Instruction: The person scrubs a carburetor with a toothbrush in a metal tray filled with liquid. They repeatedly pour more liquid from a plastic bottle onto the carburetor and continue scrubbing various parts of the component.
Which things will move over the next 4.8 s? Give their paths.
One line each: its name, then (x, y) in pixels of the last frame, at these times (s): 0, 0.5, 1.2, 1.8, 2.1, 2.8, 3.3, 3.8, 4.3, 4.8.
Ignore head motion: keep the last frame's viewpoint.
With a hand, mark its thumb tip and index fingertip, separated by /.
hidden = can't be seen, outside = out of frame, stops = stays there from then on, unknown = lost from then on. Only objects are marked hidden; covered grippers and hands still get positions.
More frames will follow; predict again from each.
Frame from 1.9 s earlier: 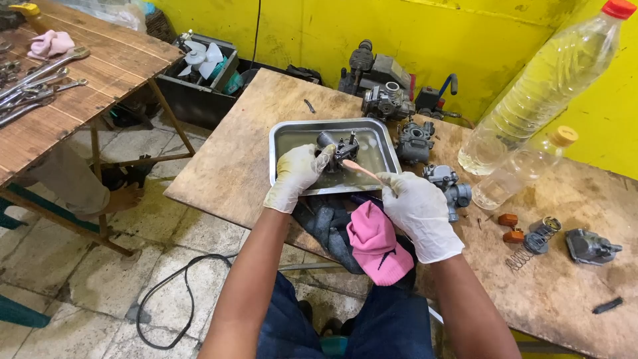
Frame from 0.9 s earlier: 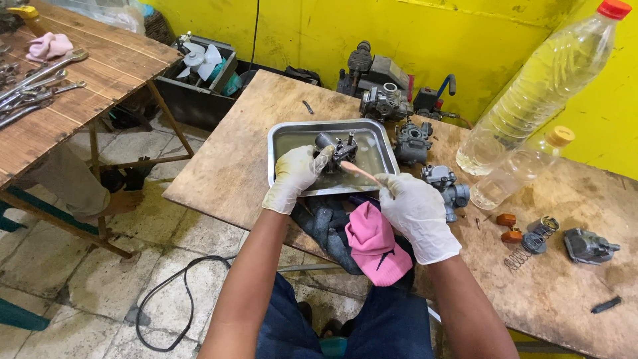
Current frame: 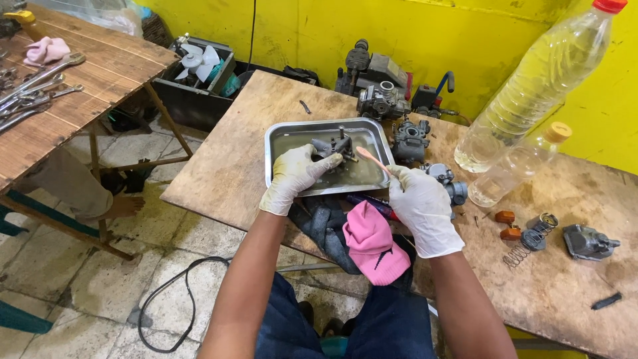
dark metal carburetor body: (334, 150) (335, 151) (337, 158) (336, 163) stops
pink toothbrush: (379, 165) (376, 175) (375, 174) (378, 172) (370, 170) (373, 173) (371, 177) (379, 175) (376, 165) (372, 157)
left hand: (347, 157)/(322, 160) (331, 140)/(314, 160) (334, 143)/(315, 155) (337, 141)/(330, 137) (335, 140)/(328, 140) (336, 144)/(329, 140) stops

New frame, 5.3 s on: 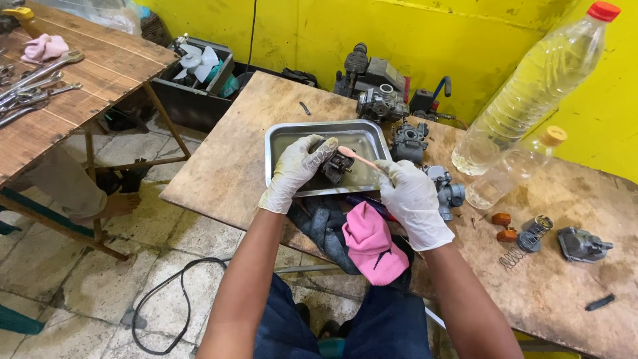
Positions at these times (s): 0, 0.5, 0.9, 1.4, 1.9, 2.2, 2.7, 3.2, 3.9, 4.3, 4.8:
pink toothbrush: (367, 163) (358, 173) (354, 175) (355, 179) (359, 182) (353, 180) (365, 173) (375, 178) (382, 183) stops
left hand: (341, 142)/(332, 141) (338, 143)/(330, 140) (338, 142)/(331, 141) (338, 141)/(330, 141) (345, 147)/(325, 165) (341, 147)/(323, 166) (336, 143)/(322, 167) (335, 141)/(322, 165) (338, 138)/(325, 157) (331, 139)/(321, 153) (331, 140)/(321, 144)
right hand: (380, 175)/(377, 166) (373, 187)/(368, 179) (372, 190)/(367, 183) (371, 194)/(370, 186) (375, 194)/(377, 188) (365, 188)/(366, 188) (379, 183)/(376, 176) (389, 186)/(384, 181) (407, 192)/(405, 177) (520, 190)/(575, 183) (542, 190)/(525, 180)

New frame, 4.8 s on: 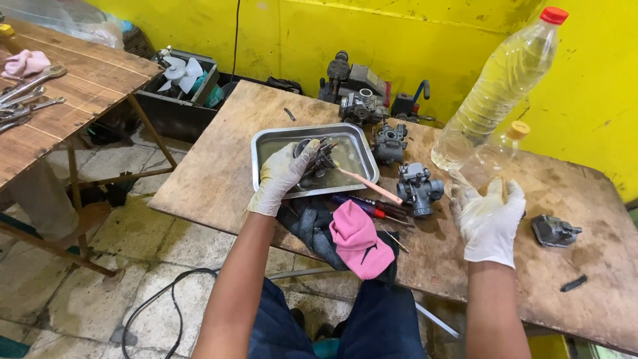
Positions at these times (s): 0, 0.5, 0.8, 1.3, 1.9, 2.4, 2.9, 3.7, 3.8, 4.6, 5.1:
small clear bottle with yellow cap: (488, 163) (488, 163) (488, 163) (488, 163) (488, 163) (493, 169) (480, 214) (437, 171) (424, 163) (397, 110) (423, 86)
right hand: (511, 181)/(497, 174) (521, 165)/(496, 153) (508, 172)/(499, 164) (522, 160)/(499, 157) (510, 173)/(492, 182) (457, 169)/(505, 167) (458, 226)/(472, 202) (411, 216)/(434, 185) (403, 201)/(430, 175) (422, 134)/(435, 121) (456, 105)/(452, 119)

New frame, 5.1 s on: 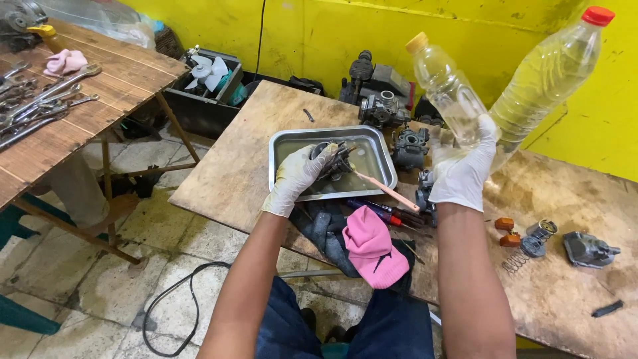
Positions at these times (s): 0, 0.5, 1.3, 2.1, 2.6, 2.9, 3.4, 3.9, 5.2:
small clear bottle with yellow cap: (449, 92) (446, 96) (434, 102) (472, 120) (494, 196) (494, 235) (502, 236) (495, 243) (488, 234)
left hand: (335, 149)/(325, 152) (334, 148)/(325, 155) (334, 146)/(326, 149) (338, 149)/(326, 165) stops
right hand: (484, 112)/(479, 126) (481, 112)/(481, 118) (457, 119)/(464, 122) (504, 140)/(488, 143) (515, 226)/(497, 214) (511, 274)/(484, 243) (508, 279)/(486, 260) (502, 282)/(470, 263) (445, 251)/(485, 231)

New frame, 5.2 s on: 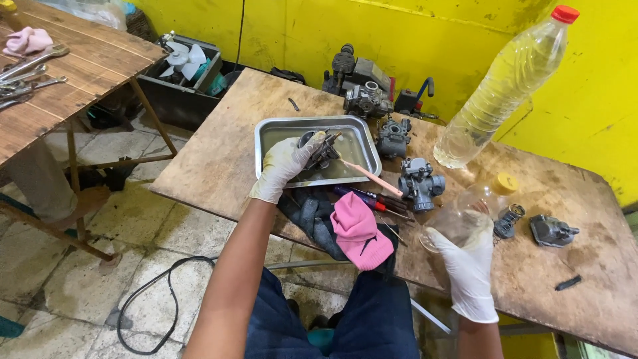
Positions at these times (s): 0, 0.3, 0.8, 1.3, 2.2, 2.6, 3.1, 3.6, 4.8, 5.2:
dark metal carburetor body: (320, 150) (320, 149) (319, 150) (317, 148) (316, 146) (315, 147) (316, 146) (315, 145) (315, 136) (316, 135)
pink toothbrush: (370, 176) (370, 176) (362, 170) (355, 169) (350, 163) (350, 165) (361, 178) (338, 183) (343, 166) (341, 167)
left hand: (322, 135)/(312, 156) (319, 135)/(308, 154) (320, 137)/(308, 147) (322, 132)/(315, 142) (308, 126)/(304, 150) (306, 127)/(303, 151) (304, 125)/(302, 150) (302, 125)/(302, 148) (311, 141)/(314, 155) (310, 140)/(315, 153)
right hand: (427, 231)/(463, 211) (456, 233)/(497, 214) (375, 183)/(374, 178) (373, 181)/(368, 178) (371, 189)/(363, 179) (368, 188)/(360, 176) (372, 197)/(364, 190) (360, 204)/(353, 191) (349, 184)/(344, 175) (347, 186)/(345, 172)

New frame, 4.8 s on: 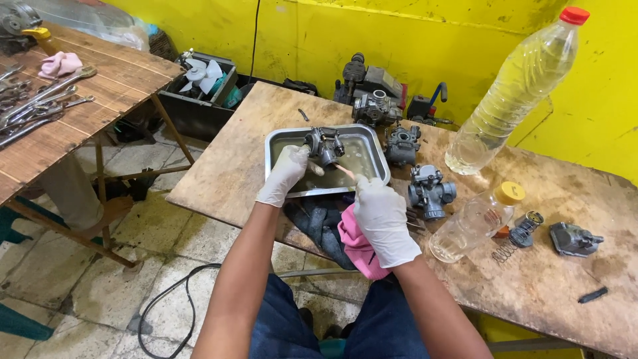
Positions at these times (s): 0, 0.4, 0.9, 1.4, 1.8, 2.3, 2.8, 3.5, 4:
pink toothbrush: (350, 175) (348, 175) (341, 184) (349, 178) (347, 176) (339, 175) (343, 174) (354, 176) (362, 182)
left hand: (319, 151)/(323, 164) (318, 150)/(323, 162) (313, 147)/(317, 162) (308, 147)/(313, 163) (309, 146)/(313, 162) (308, 146)/(313, 162) (309, 144)/(313, 162) (308, 144)/(312, 160) (304, 146)/(311, 161)
right hand: (357, 192)/(351, 183) (354, 195)/(352, 181) (351, 202)/(350, 195) (351, 180)/(349, 183) (352, 176)/(341, 174) (347, 196)/(340, 181) (354, 192)/(343, 175) (371, 206)/(366, 192) (372, 201)/(370, 191)

